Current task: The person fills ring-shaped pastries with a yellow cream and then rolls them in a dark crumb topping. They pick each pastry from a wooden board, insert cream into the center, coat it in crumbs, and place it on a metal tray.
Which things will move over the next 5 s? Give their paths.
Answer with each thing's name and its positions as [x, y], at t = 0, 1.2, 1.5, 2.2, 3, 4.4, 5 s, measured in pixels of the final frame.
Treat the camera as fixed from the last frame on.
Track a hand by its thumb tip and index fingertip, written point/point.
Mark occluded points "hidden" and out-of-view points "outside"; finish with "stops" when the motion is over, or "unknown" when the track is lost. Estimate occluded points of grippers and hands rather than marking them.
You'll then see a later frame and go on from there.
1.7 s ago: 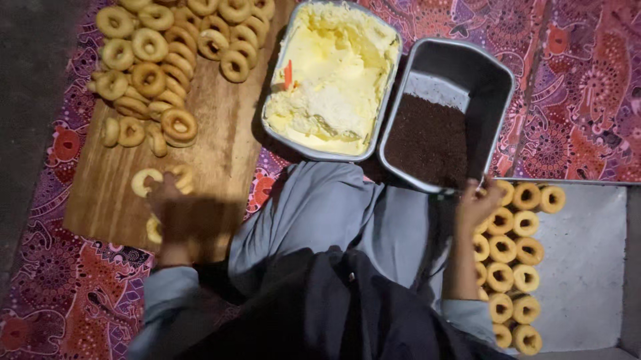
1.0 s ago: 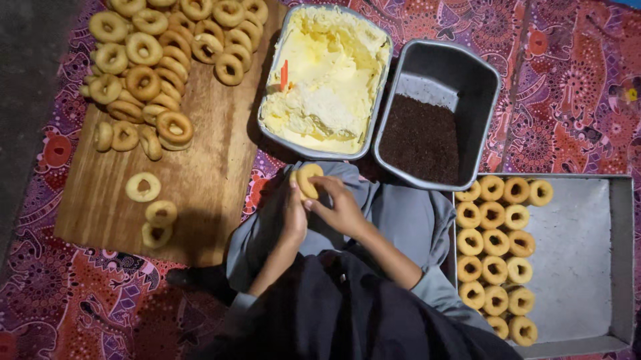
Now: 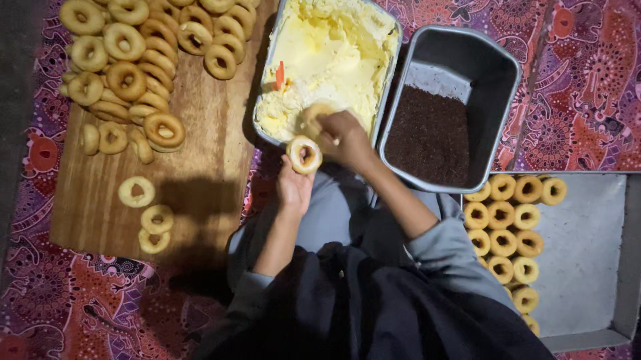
golden ring pastry: [319, 117] [438, 130] [448, 133] [533, 167] [541, 212] stops
golden ring pastry: [303, 155] [408, 124] [430, 98] [533, 172] hidden hidden hidden
browned ring pastry: [163, 129] [163, 129] [163, 129] [163, 129] [163, 129] [288, 182] [284, 163]
golden ring pastry: hidden hidden hidden hidden hidden [298, 198] [275, 144]
left hand: [285, 158]/[299, 146] [404, 129]/[403, 125] [427, 102]/[423, 100] [445, 132]/[445, 118] [160, 144]/[152, 154] [278, 178]/[297, 166] [266, 156]/[285, 145]
right hand: [321, 139]/[320, 124] [443, 135]/[447, 126] [471, 131]/[468, 120] [550, 174]/[547, 168] [551, 197]/[582, 199] [303, 201]/[305, 185] [305, 155]/[299, 143]

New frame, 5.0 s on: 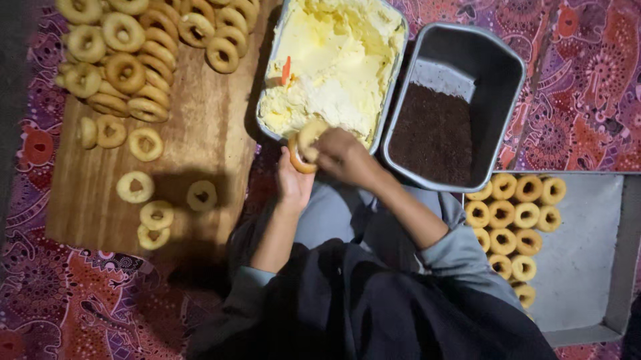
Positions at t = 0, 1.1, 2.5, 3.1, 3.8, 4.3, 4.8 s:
browned ring pastry: [301, 158] [396, 141] [576, 257] hidden hidden hidden hidden
golden ring pastry: [314, 138] [431, 124] [574, 251] [542, 243] stops
small golden ring pastry: [201, 195] [201, 195] [201, 195] [197, 185] [257, 165] [314, 177] [302, 149]
pale ring pastry: [134, 187] [134, 187] [134, 187] [134, 187] [271, 170] [308, 194] [290, 162]
left hand: [282, 150]/[301, 139] [383, 137]/[392, 132] [371, 158]/[373, 145] [177, 171]/[163, 176] [265, 168]/[240, 161] [293, 168]/[311, 164] [270, 149]/[291, 142]
right hand: [325, 150]/[321, 138] [432, 136]/[436, 128] [581, 250]/[583, 245] [565, 238]/[581, 243] [336, 214]/[330, 198] [324, 196]/[326, 180] [315, 159]/[309, 147]

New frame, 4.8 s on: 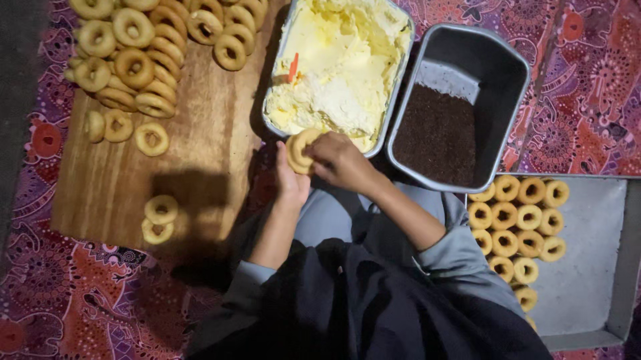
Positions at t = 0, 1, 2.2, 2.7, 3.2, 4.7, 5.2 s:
small golden ring pastry: [311, 144] [387, 139] [498, 146] [561, 282] [541, 277] stops
pale ring pastry: [297, 158] [363, 152] [480, 145] [547, 279] hidden hidden hidden
golden ring pastry: [161, 209] [161, 209] [161, 209] [161, 209] [161, 209] [324, 135] [340, 112]
golden ring pastry: [157, 230] [157, 230] [157, 230] [157, 230] [144, 221] [308, 183] [293, 163]
left hand: [278, 145]/[299, 138] [356, 143]/[369, 134] [455, 137]/[453, 128] [338, 165]/[341, 154] [142, 206]/[130, 215] [293, 167]/[313, 164] [277, 154]/[292, 149]
right hand: [323, 153]/[319, 142] [393, 155]/[394, 142] [508, 158]/[505, 147] [565, 282]/[568, 278] [566, 272]/[576, 282] [329, 156]/[330, 137] [336, 131]/[333, 114]

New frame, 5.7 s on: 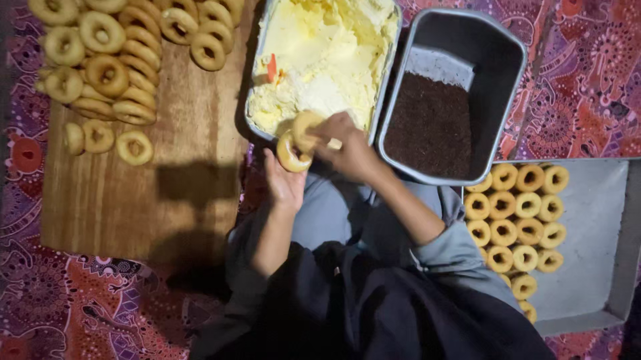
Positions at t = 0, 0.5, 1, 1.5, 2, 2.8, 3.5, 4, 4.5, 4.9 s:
golden ring pastry: [309, 130] [340, 133] [438, 131] [435, 124] [530, 236] [524, 283] stops
golden ring pastry: [293, 153] [341, 143] [477, 91] [500, 130] [560, 246] hidden hidden hidden hidden hidden
wooden board: [142, 115] [142, 115] [142, 115] [142, 115] [142, 115] [123, 92] [136, 85] [134, 90] [131, 159] [128, 161]
left hand: [268, 152]/[288, 138] [312, 143]/[332, 129] [436, 106]/[440, 94] [428, 122]/[443, 120] [329, 152]/[332, 145] [182, 236]/[171, 238] [208, 226]/[192, 226] [189, 238]/[170, 241] [177, 309]/[163, 322] [100, 232]/[60, 238]
right hand: [319, 145]/[314, 128] [364, 152]/[362, 140] [469, 133]/[466, 127] [480, 142]/[495, 131] [555, 248]/[557, 246] [557, 292]/[566, 300] [510, 257]/[519, 259] [504, 248]/[512, 246] [451, 209]/[453, 205] [433, 203]/[435, 200]

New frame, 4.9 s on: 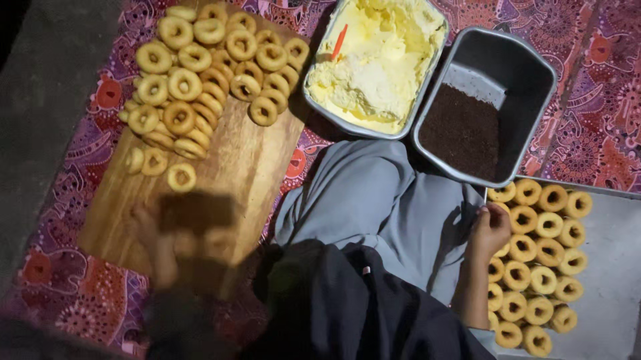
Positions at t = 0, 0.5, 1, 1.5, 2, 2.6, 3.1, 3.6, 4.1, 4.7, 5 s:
browned ring pastry: [153, 161] [155, 160] [201, 173] [279, 135] [343, 143] [363, 92] [379, 79] [413, 110] [425, 105] [472, 102] [508, 124]
pale ring pastry: [181, 178] [180, 172] [223, 183] [308, 142] [329, 163] [341, 126] [346, 125] [373, 133] [375, 132] [415, 122] [476, 96]
small pale ring pastry: [134, 160] [128, 163] [182, 174] [247, 155] [256, 156] stops
left hand: [170, 203]/[134, 202] [180, 173]/[145, 156] [227, 184]/[202, 176] [303, 139]/[286, 133] [316, 148]/[336, 145] [325, 118]/[342, 113] [327, 121]/[341, 116] [362, 126]/[375, 119] [370, 130]/[375, 126] [399, 121]/[408, 121] [472, 105]/[473, 98]
right hand: [485, 208]/[486, 206] [469, 203]/[472, 199] [455, 205]/[457, 201] [349, 177]/[357, 149] [346, 175]/[345, 150] [367, 115]/[365, 101] [372, 111]/[371, 99] [405, 140]/[403, 126] [414, 134]/[412, 122] [453, 125]/[455, 117] [501, 136]/[498, 130]

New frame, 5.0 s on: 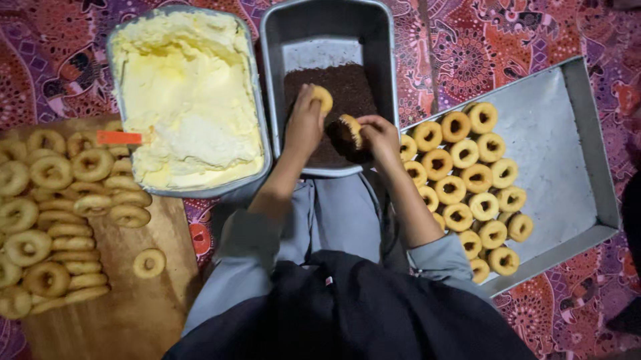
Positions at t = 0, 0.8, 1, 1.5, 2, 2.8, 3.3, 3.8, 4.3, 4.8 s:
browned ring pastry: [349, 133] [408, 157] [507, 219] [546, 271] [537, 272] [514, 295] stops
pale ring pastry: [319, 100] [386, 151] [488, 220] hidden hidden hidden hidden hidden hidden hidden
small pale ring pastry: [149, 263] [149, 263] [149, 263] [149, 263] [149, 263] [150, 219] [253, 226] [212, 160] [189, 207] [191, 203]
golden ring pastry: [129, 215] [129, 215] [129, 215] [129, 215] [129, 215] [164, 218] [224, 251] [204, 225] [203, 221] [194, 219]
left hand: [320, 112]/[318, 104] [348, 155]/[343, 147] [328, 171]/[316, 149] [217, 229]/[208, 221] [167, 272]/[164, 272] [162, 217]/[135, 219] [214, 256]/[211, 239] [174, 223]/[206, 207] [178, 219]/[200, 201] [189, 227]/[194, 213]
right hand: [362, 131]/[357, 125] [405, 159]/[405, 151] [497, 223]/[505, 223] [541, 261]/[545, 261] [525, 251]/[547, 255] [358, 217]/[360, 206] [253, 223]/[256, 216] [210, 180]/[208, 167] [206, 222]/[196, 210] [208, 215]/[197, 205]

